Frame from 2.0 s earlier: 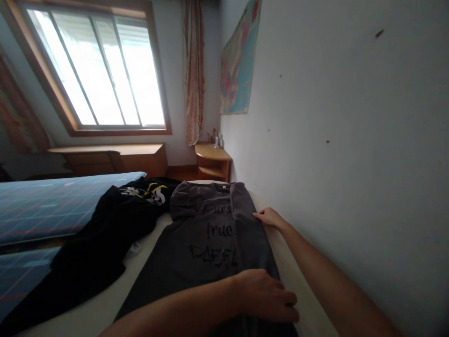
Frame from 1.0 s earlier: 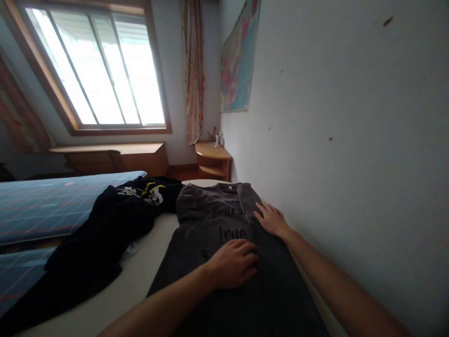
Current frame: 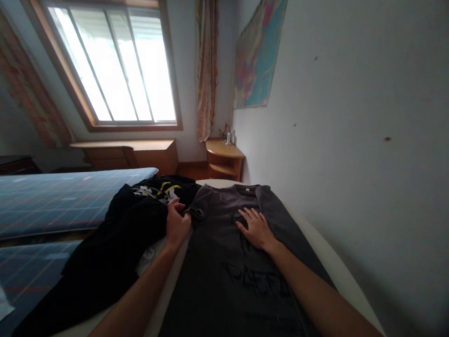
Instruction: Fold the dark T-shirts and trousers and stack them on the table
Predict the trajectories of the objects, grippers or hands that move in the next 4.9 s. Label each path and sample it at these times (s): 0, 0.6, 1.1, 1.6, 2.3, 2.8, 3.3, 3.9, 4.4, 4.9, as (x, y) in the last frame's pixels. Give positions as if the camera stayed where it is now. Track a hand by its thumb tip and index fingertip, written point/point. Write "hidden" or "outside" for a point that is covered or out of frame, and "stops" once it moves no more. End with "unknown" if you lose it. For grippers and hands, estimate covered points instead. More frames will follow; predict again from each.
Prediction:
left hand: (186, 211)/(178, 199) (197, 212)/(192, 203) (169, 184)/(168, 182) (172, 194)/(170, 180) (170, 207)/(168, 194) (170, 206)/(167, 194) (169, 199)/(171, 190) (174, 204)/(173, 188) (173, 203)/(177, 186) (193, 203)/(202, 186)
right hand: (237, 223)/(239, 211) (232, 229)/(235, 213) (231, 232)/(231, 213) (205, 291)/(197, 248) outside outside outside (191, 257)/(192, 232) (202, 207)/(208, 194) (208, 192)/(206, 192)

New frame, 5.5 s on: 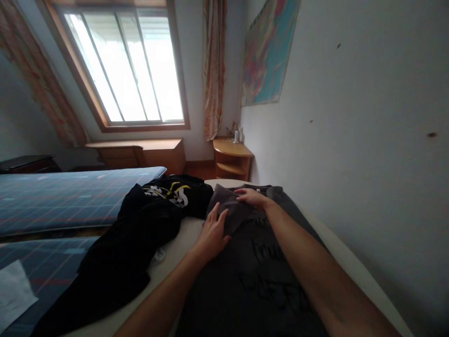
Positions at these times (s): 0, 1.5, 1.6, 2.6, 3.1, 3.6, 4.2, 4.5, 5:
left hand: (226, 236)/(228, 211) (202, 226)/(207, 227) (203, 225)/(207, 227) (206, 227)/(206, 229) (206, 227)/(207, 227) (204, 226)/(205, 226) (209, 227)/(212, 227) (217, 228)/(220, 231) (227, 233)/(232, 236)
right hand: (235, 199)/(233, 193) (214, 228)/(217, 227) (212, 221)/(215, 218) (220, 190)/(220, 185) (220, 193)/(216, 187) (211, 208)/(215, 199) (220, 201)/(223, 200) (214, 207)/(223, 198) (230, 204)/(226, 201)

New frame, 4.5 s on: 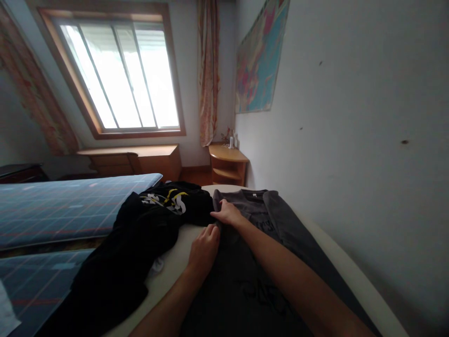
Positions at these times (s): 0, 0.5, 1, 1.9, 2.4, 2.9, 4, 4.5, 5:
dark gray T-shirt with black lettering: (254, 259) (260, 259) (277, 264) (283, 265) (286, 270) (290, 276) (278, 270) (276, 270) (260, 261)
left hand: (215, 235)/(218, 238) (225, 239)/(231, 243) (257, 244)/(263, 249) (271, 307)/(269, 273) outside/(288, 298) outside/(298, 328) (237, 238)/(245, 232) (236, 237)/(243, 230) (226, 229)/(231, 227)
right hand: (212, 213)/(220, 204) (228, 210)/(224, 207) (252, 207)/(248, 194) (265, 221)/(265, 217) (271, 234)/(267, 224) (273, 237)/(268, 233) (263, 233)/(265, 224) (301, 231)/(295, 222) (282, 222)/(275, 215)

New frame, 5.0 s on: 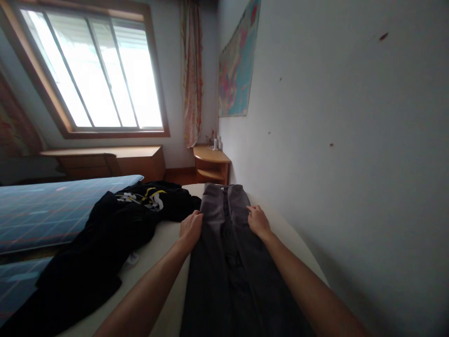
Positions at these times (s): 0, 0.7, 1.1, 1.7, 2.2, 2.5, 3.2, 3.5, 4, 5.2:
left hand: (200, 221)/(206, 219) (206, 237)/(211, 223) (206, 290)/(223, 291) outside outside outside outside outside outside outside
right hand: (251, 213)/(246, 207) (239, 217)/(238, 210) (226, 238)/(224, 229) (224, 259)/(219, 245) (222, 239)/(220, 228) (219, 222)/(217, 214) (220, 224)/(217, 212) (229, 226)/(221, 218) (233, 223)/(225, 221) (227, 215)/(224, 215)

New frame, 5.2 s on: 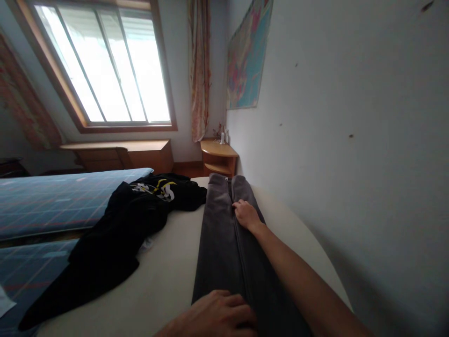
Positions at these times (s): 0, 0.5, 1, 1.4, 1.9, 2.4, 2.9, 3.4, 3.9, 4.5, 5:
right hand: (236, 207)/(232, 207) (236, 222)/(233, 213) (211, 249)/(208, 229) (202, 332)/(193, 272) (218, 336)/(197, 333) outside/(222, 326) outside/(216, 312) (261, 286)/(248, 286) (276, 251)/(268, 237) (287, 277)/(276, 268) (245, 214)/(243, 214)

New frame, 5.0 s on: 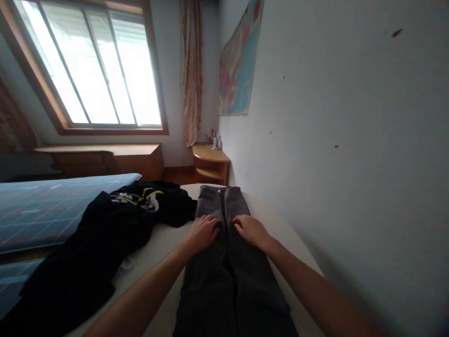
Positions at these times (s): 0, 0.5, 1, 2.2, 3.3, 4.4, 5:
dark gray T-shirt with black lettering: (227, 256) (226, 251) (226, 247) (227, 244) (227, 244) (226, 249) (226, 242)
left hand: (217, 230)/(222, 223) (219, 226)/(222, 217) (219, 225)/(220, 216) (219, 227)/(220, 218) (217, 226)/(216, 218) (199, 213)/(202, 208) (202, 206)/(204, 201)
right hand: (236, 225)/(234, 224) (226, 211)/(229, 212) (220, 198)/(222, 199) (205, 196)/(202, 191) (227, 189)/(223, 189) (244, 206)/(238, 202) (241, 200)/(238, 195)

